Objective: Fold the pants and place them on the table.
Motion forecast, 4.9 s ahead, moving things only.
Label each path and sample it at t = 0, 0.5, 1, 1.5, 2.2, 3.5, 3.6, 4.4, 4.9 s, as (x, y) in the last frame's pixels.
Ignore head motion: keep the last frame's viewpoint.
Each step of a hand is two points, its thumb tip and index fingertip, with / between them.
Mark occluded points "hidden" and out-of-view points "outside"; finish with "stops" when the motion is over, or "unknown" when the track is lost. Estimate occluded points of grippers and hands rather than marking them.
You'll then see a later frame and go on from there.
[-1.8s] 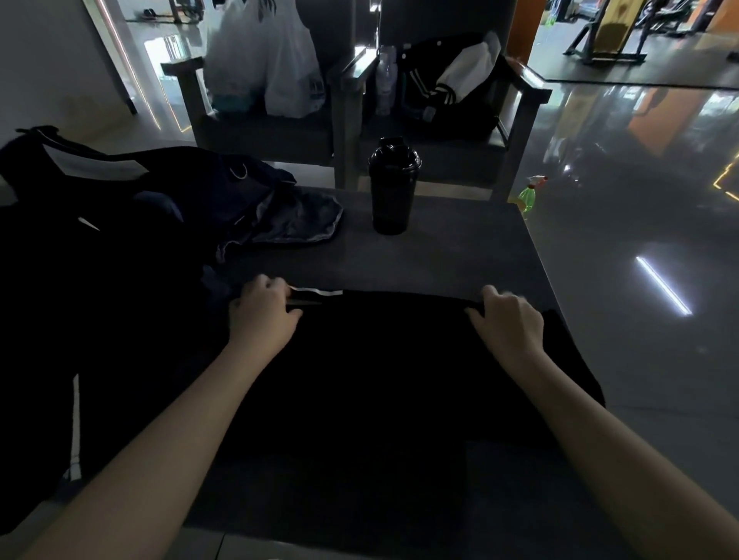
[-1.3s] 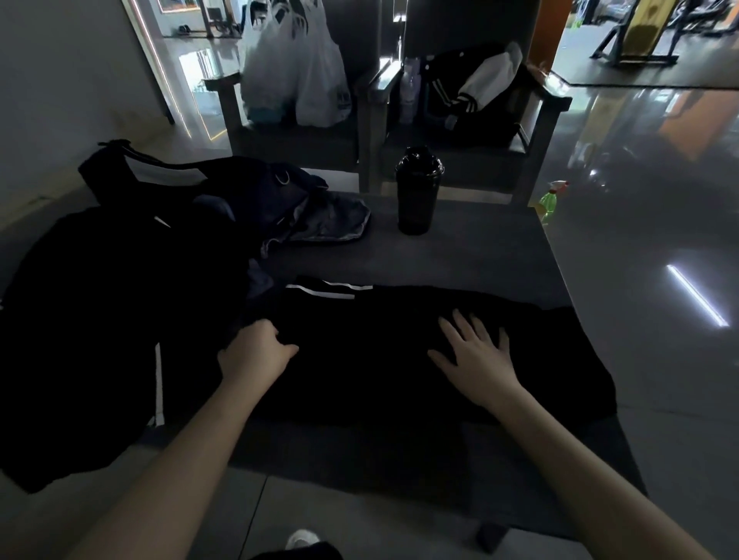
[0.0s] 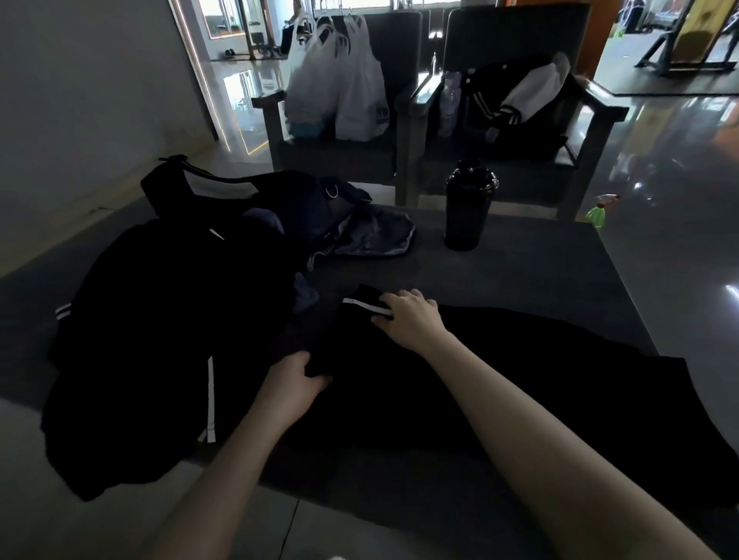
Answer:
black pants with white stripes: (485, 387) (469, 389) (460, 378) (456, 371) (480, 390) (503, 396) (505, 403) (513, 414) (517, 420)
left hand: (332, 373)/(326, 369) (333, 351)/(328, 357) (334, 345)/(315, 334) (325, 352)/(302, 339) (319, 368)/(294, 359) (364, 451)/(368, 406) (362, 446)/(372, 414) (341, 362)/(331, 360) (396, 442)/(383, 412)
right hand: (374, 316)/(381, 298) (368, 313)/(373, 298) (386, 275)/(391, 273) (387, 289)/(393, 269) (424, 400)/(437, 365) (498, 466)/(488, 430) (501, 491)/(501, 448) (476, 415)/(508, 453) (473, 409)/(497, 445)

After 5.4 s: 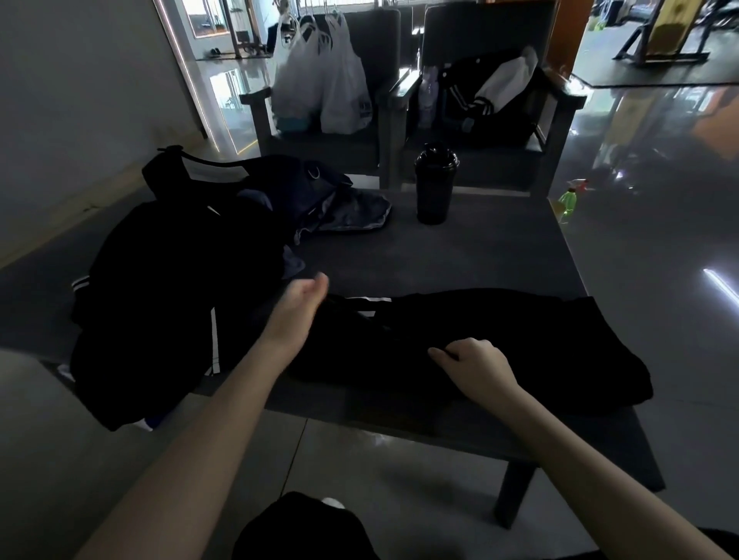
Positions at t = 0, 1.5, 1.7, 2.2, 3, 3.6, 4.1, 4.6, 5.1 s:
black pants with white stripes: (468, 344) (463, 366) (454, 367) (453, 365) (462, 364) (462, 362) (460, 364) (420, 369) (417, 362)
left hand: (328, 276)/(321, 280) (395, 356)/(382, 324) (411, 366)/(391, 340) (442, 365)/(429, 341) (449, 367)/(440, 334) (448, 367)/(439, 334) (451, 369)/(441, 334) (428, 362)/(421, 337) (420, 371)/(403, 335)
right hand: (430, 346)/(450, 370) (430, 369)/(440, 358) (484, 375)/(499, 353) (609, 369)/(628, 371) (613, 363)/(622, 363) (625, 366)/(622, 385) (595, 358)/(591, 364) (499, 412)/(482, 363) (448, 395)/(450, 346)

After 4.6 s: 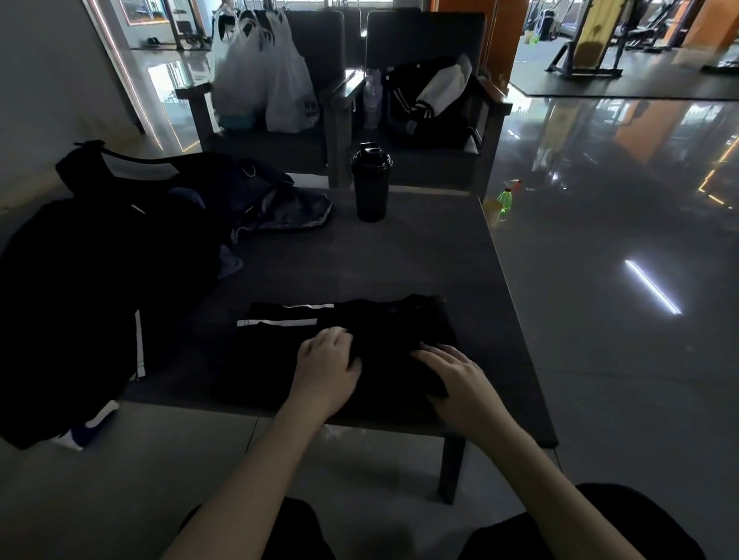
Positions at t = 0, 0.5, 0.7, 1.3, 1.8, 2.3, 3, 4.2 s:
black pants with white stripes: (352, 358) (349, 351) (347, 348) (366, 350) (384, 341) (400, 343) (402, 319) (400, 327)
left hand: (360, 351)/(355, 328) (349, 358)/(338, 327) (353, 356)/(340, 326) (347, 339)/(345, 309) (354, 402)/(386, 354) (373, 411)/(376, 359) (377, 336)/(376, 311) (373, 302)/(354, 265)
right hand: (424, 392)/(410, 348) (377, 379)/(380, 335) (383, 333)/(376, 311) (380, 342)/(395, 311) (403, 362)/(431, 334) (479, 396)/(432, 353) (438, 311)/(439, 321) (436, 305)/(447, 264)

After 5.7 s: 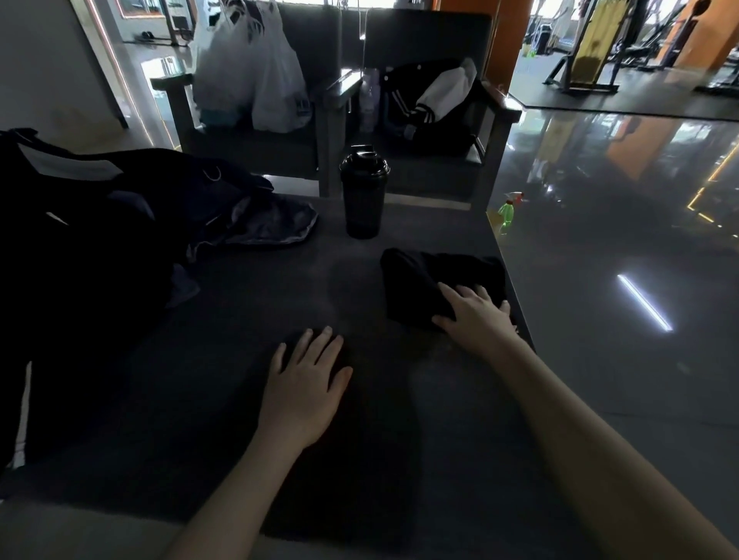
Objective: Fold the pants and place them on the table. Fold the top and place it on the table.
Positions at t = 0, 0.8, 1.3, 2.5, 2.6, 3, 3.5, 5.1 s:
black T-shirt with striped sleeves: (46, 341) (46, 341) (13, 355) (194, 369) (222, 378) (253, 386) (277, 408) (364, 413)
left hand: (348, 361)/(340, 326) (245, 378)/(249, 344) (38, 393)/(28, 402) (54, 398)/(1, 340) (87, 397)/(31, 329) (193, 395)/(175, 365) (218, 372)/(187, 345) unknown
right hand: (433, 314)/(441, 278) (315, 385)/(315, 357) (280, 400)/(289, 368) (371, 351)/(366, 356) (395, 352)/(398, 351) (344, 345)/(365, 326) (369, 349)/(400, 369) outside

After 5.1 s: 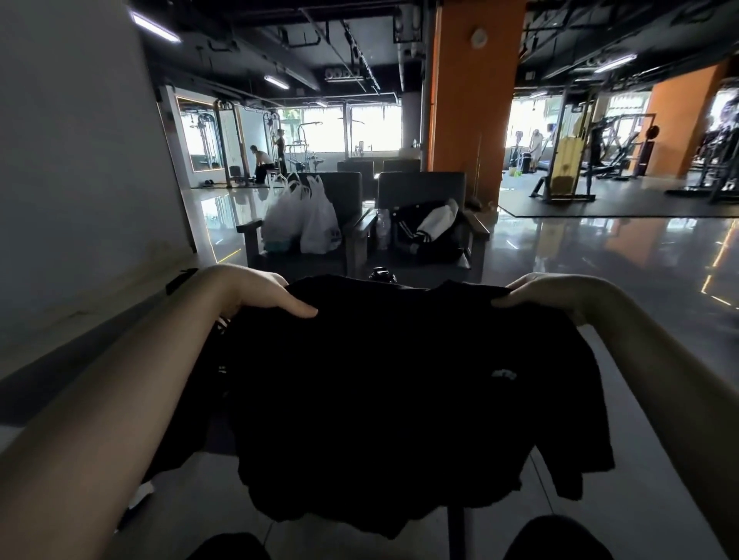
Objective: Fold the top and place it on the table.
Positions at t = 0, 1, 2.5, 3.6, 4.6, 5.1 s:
black T-shirt with striped sleeves: (387, 398) (390, 396) (384, 403) (384, 419) (381, 407) (380, 408)
left hand: (319, 329)/(302, 328) (303, 323)/(300, 331) (365, 391)/(361, 382) (295, 467)/(274, 473) (312, 367)/(307, 364) (306, 431)/(297, 433)
right hand: (494, 307)/(491, 311) (487, 324)/(479, 329) (431, 373)/(435, 360) (501, 463)/(511, 451) (465, 367)/(467, 360) (464, 437)/(469, 427)

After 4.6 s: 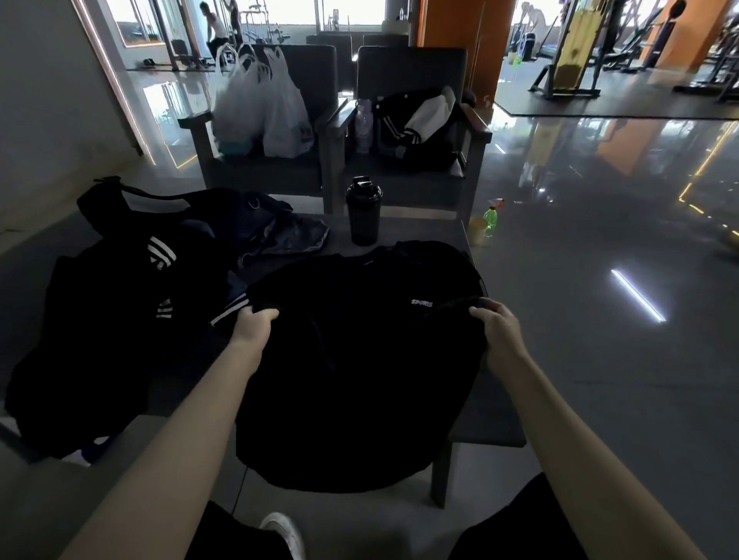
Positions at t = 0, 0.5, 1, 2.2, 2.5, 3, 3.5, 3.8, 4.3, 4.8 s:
black T-shirt with striped sleeves: (364, 358) (362, 358) (366, 383) (362, 364) (362, 335) (362, 342) (355, 344) (357, 349) (354, 357) (357, 360)
left hand: (276, 312)/(270, 306) (273, 388)/(263, 389) (282, 420)/(281, 408) (208, 353)/(216, 345) (249, 336)/(243, 316) (257, 362)/(255, 347) (218, 372)/(222, 318) (184, 315)/(191, 328) (170, 322)/(177, 333) (209, 406)/(206, 394)
right hand: (468, 310)/(471, 300) (461, 388)/(466, 374) (475, 388)/(467, 376) (512, 373)/(509, 337) (470, 344)/(477, 322) (469, 370)/(465, 342) (496, 374)/(484, 313) (509, 380)/(491, 303) (529, 318)/(537, 350) (502, 365)/(511, 373)

